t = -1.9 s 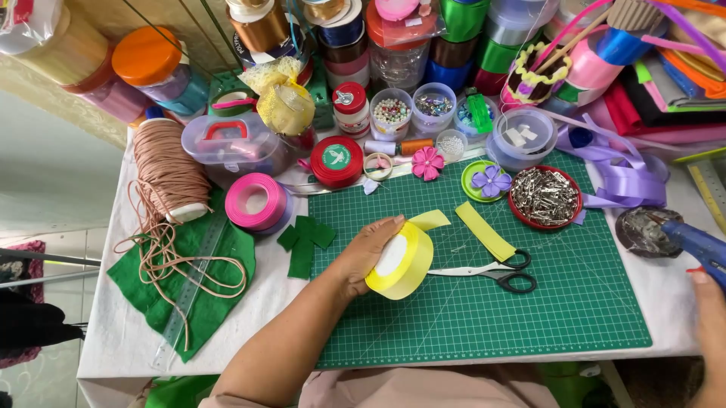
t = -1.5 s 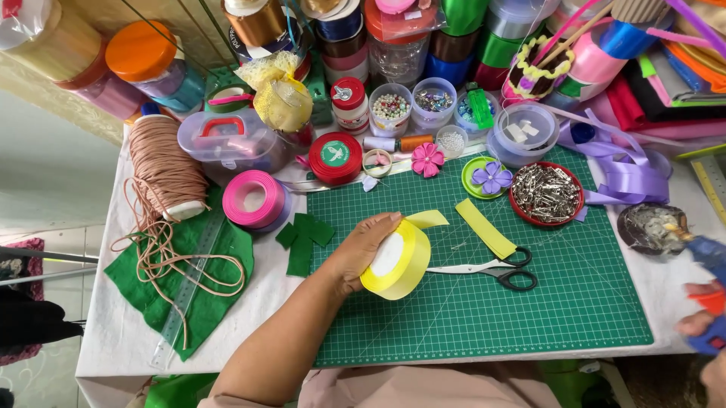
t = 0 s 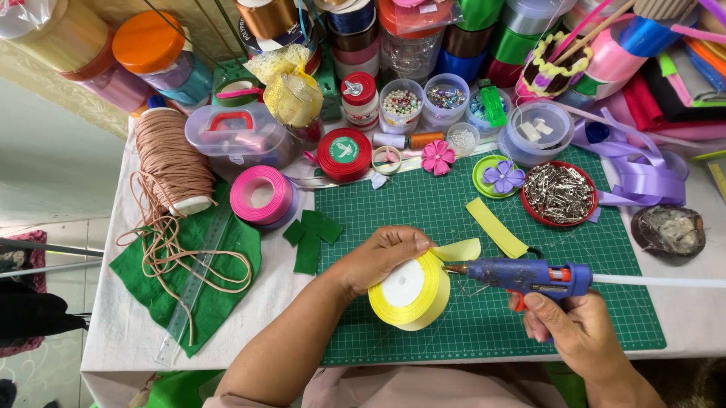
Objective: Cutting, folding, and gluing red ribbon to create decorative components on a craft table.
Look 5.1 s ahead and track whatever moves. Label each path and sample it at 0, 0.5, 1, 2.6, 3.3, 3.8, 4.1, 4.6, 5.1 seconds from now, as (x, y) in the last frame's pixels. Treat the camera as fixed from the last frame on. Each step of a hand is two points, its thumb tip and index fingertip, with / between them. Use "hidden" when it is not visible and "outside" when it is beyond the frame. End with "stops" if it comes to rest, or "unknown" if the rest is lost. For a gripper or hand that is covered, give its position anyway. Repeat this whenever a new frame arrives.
yellow ribbon roll: (410, 289) (407, 284) (405, 258) (408, 265) (412, 271) (424, 257) (435, 260) (306, 195) (253, 194)
blue hot glue gun: (530, 278) (585, 287) (716, 236) (714, 245) stops
left hand: (428, 244)/(438, 255) (425, 239)/(435, 248) (409, 215)/(419, 223) (413, 219)/(424, 228) (417, 222)/(433, 233) (414, 220)/(428, 213) (426, 247)/(433, 230) (274, 170)/(290, 157) (228, 173)/(234, 171)
right hand: (531, 299)/(513, 296) (594, 307)/(568, 294) (723, 265)/(707, 263) (601, 293)/(593, 274) (442, 291)/(437, 235) (463, 276)/(469, 249) (455, 270)/(462, 252) (457, 271)/(458, 254) (448, 271)/(447, 261)

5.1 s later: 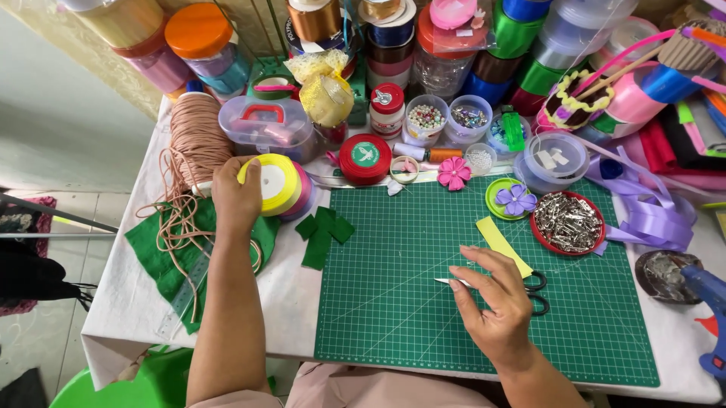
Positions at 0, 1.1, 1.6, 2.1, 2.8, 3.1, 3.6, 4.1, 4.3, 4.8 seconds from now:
yellow ribbon strip: (503, 245) (500, 240) (500, 210) (461, 207) (476, 214) stops
red ribbon roll: (364, 158) (364, 158) (364, 158) (376, 152) (435, 190) (453, 200) (445, 203) stops
left hand: (252, 162)/(257, 161) (454, 243)/(449, 215) (470, 253)/(478, 241) (392, 176)/(360, 127) (446, 216)/(417, 185) (457, 230)/(425, 185) (461, 243)/(422, 173) (456, 243)/(437, 186) (452, 241)/(443, 189) (445, 238)/(451, 194)
right hand: (452, 280)/(452, 270) (510, 262)/(511, 246) (507, 227)/(507, 217) (459, 224)/(457, 206) (458, 214)/(464, 177) (457, 228)/(469, 199) (445, 235)/(464, 211) (466, 226)/(469, 202) (466, 226)/(465, 203) (463, 224)/(463, 212)

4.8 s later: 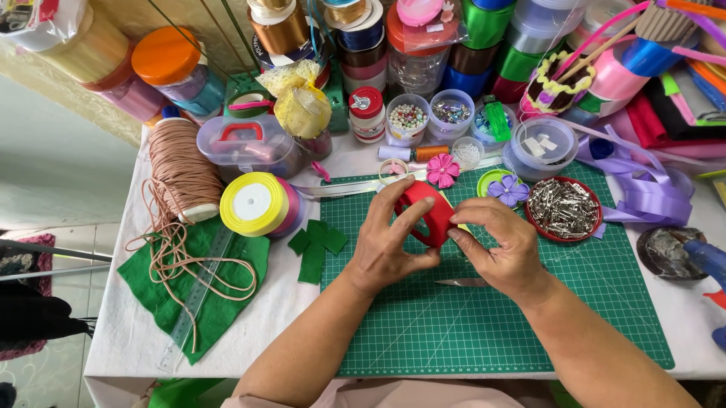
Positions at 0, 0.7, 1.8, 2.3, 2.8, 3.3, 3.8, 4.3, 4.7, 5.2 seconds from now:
red ribbon roll: (427, 214) (427, 217) (393, 205) (379, 211) (390, 216) (397, 225) (400, 226) (404, 230) (405, 230) (387, 209)
black-handled scissors: (479, 282) (479, 282) (496, 284) (505, 282) (492, 282) (474, 277) (479, 270) (484, 264) (481, 267) (477, 281)
left hand: (436, 241)/(435, 197) (437, 246)/(435, 192) (400, 232)/(388, 169) (379, 230)/(380, 169) (396, 237)/(392, 175) (403, 248)/(404, 185) (408, 251)/(409, 188) (412, 255)/(417, 192) (415, 255)/(417, 192) (382, 220)/(390, 172)
right hand: (451, 227)/(449, 214) (450, 225)/(447, 219) (526, 301)/(525, 272) (532, 298)/(537, 280) (511, 309)/(506, 284) (485, 316)/(499, 277) (495, 309)/(504, 272) (508, 300)/(516, 263) (498, 304)/(509, 267) (511, 312)/(511, 268)

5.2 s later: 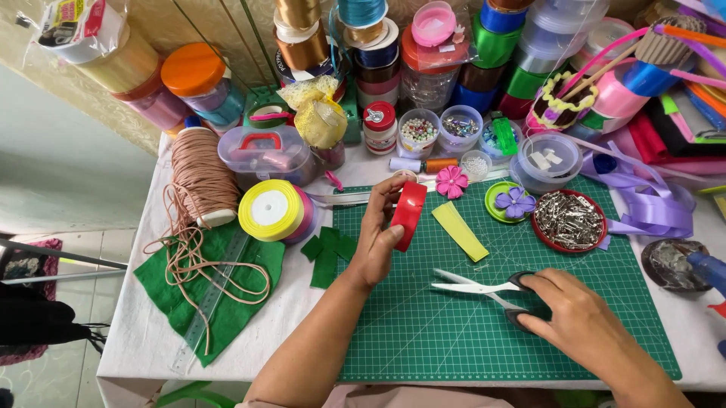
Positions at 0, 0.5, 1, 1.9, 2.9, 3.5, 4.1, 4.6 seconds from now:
red ribbon roll: (407, 215) (430, 232) (439, 246) (436, 237) (434, 241) (436, 244) stops
black-handled scissors: (489, 290) (478, 276) stops
left hand: (402, 226)/(408, 181) (417, 235)/(444, 210) (434, 244)/(457, 228) (456, 249)/(438, 228) (453, 255)/(435, 237) (453, 253)/(442, 240) (451, 257)/(438, 243) (454, 262)/(442, 247)
right hand: (522, 322)/(521, 278) (462, 236)/(459, 225) (466, 236)/(460, 237) (461, 232)/(460, 231) (456, 237)/(458, 241) (454, 240)/(462, 243) (458, 240)/(458, 245) (455, 246)/(463, 251)

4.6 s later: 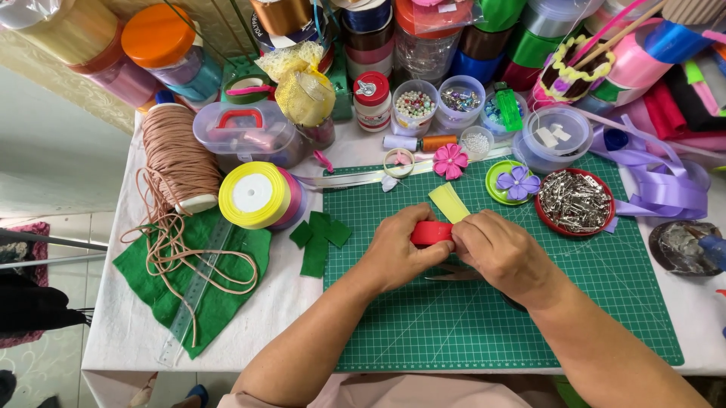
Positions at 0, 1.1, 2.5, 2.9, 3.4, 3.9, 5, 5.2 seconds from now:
red ribbon roll: (432, 235) (433, 238) (414, 239) (413, 232) (408, 238) stops
black-handled scissors: (468, 274) (468, 274) (468, 274) (468, 274) (468, 274) (468, 274) (502, 286) (493, 292)
left hand: (450, 249)/(438, 232) (452, 251)/(440, 234) (406, 273)/(423, 183) (444, 233)/(439, 190) (432, 227)/(436, 214) (426, 217)/(426, 216) (424, 216)/(420, 186) (423, 219)/(420, 187)
right hand: (451, 231)/(460, 237) (452, 231)/(458, 240) (480, 198)/(473, 206) (472, 218)/(462, 221) (481, 224)/(469, 225) (507, 275)/(501, 240) (533, 322)/(548, 304) (515, 334)/(500, 311)

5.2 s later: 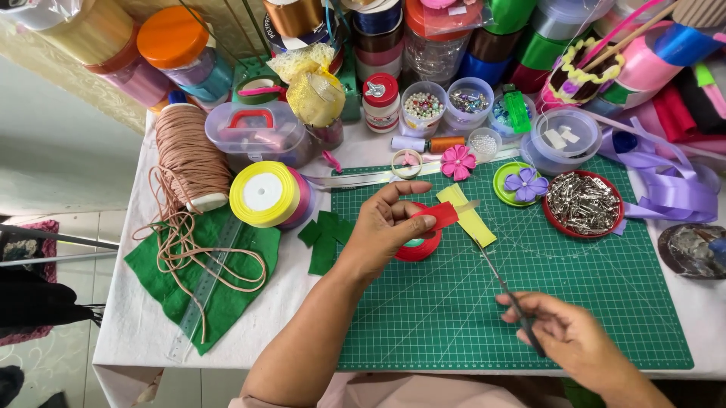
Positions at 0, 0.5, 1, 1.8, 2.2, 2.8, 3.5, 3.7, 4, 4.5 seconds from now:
black-handled scissors: (505, 290) (468, 286) (468, 280) (464, 279) (464, 279) (465, 280) (463, 279) (463, 279) (463, 279) (477, 283)
left hand: (433, 218)/(429, 187) (433, 218)/(430, 190) (430, 215)/(425, 193) (436, 222)/(429, 201) (436, 222)/(429, 202) (437, 224)/(430, 202) (436, 223)/(428, 202) (435, 223)/(429, 203) (436, 223)/(428, 203) (430, 216)/(422, 200)
right hand: (522, 335)/(507, 312) (479, 330)/(468, 315) (508, 310)/(461, 320) (465, 318)/(464, 314) (465, 318)/(465, 314) (465, 319)/(467, 316) (464, 316)/(467, 318) (464, 315)/(466, 317) (466, 314)/(467, 319) (479, 320)/(484, 317)

